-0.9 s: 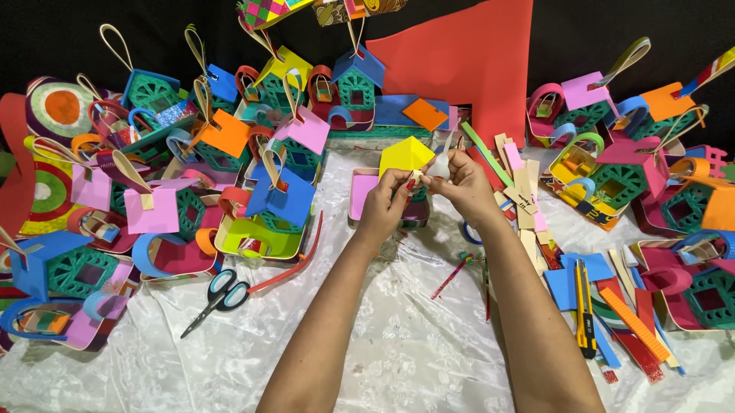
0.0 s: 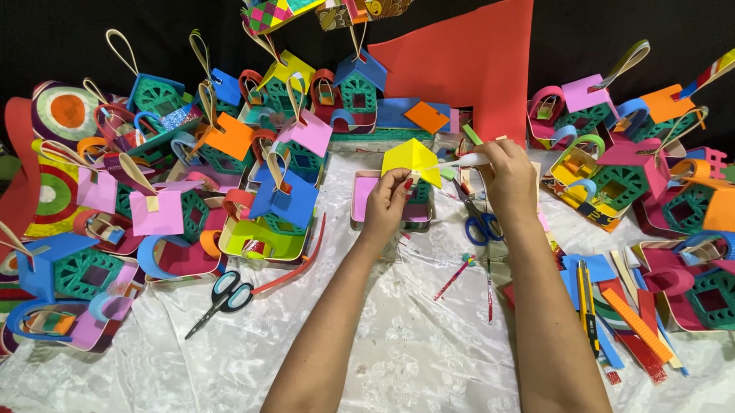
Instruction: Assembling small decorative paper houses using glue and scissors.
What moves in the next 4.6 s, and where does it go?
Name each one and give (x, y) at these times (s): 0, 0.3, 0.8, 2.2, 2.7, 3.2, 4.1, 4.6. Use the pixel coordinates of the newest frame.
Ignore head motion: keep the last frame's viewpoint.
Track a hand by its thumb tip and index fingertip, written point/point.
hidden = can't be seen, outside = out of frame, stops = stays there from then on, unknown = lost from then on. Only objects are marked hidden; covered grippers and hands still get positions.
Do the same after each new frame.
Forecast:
small white glue bottle: (472, 159) (475, 154) (472, 145) (468, 139) (467, 139) (469, 139) (471, 141) (473, 144)
right hand: (476, 161)/(476, 152) (489, 155)/(482, 145) (496, 151)/(485, 133) (479, 130)/(485, 124) (482, 122)/(482, 125) (477, 134)/(485, 124) (494, 145)/(482, 129) (467, 153)/(474, 139)

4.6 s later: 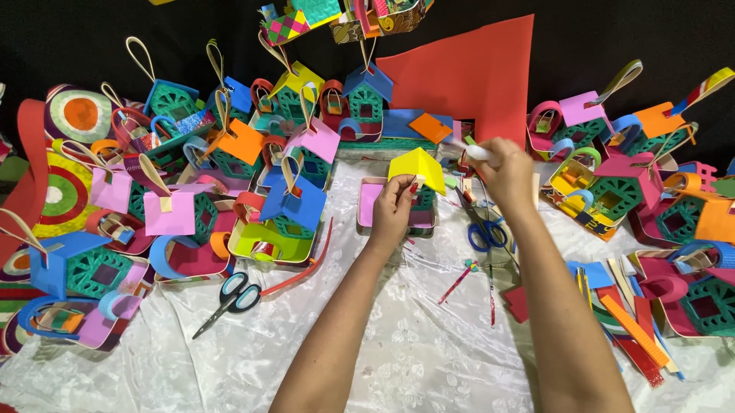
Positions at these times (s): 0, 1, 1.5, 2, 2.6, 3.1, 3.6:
small white glue bottle: (478, 153) (454, 164) stops
right hand: (470, 162)/(477, 149) (444, 185)/(454, 170) (465, 185)/(467, 175) (413, 186)/(416, 172) (415, 186)/(419, 177) stops

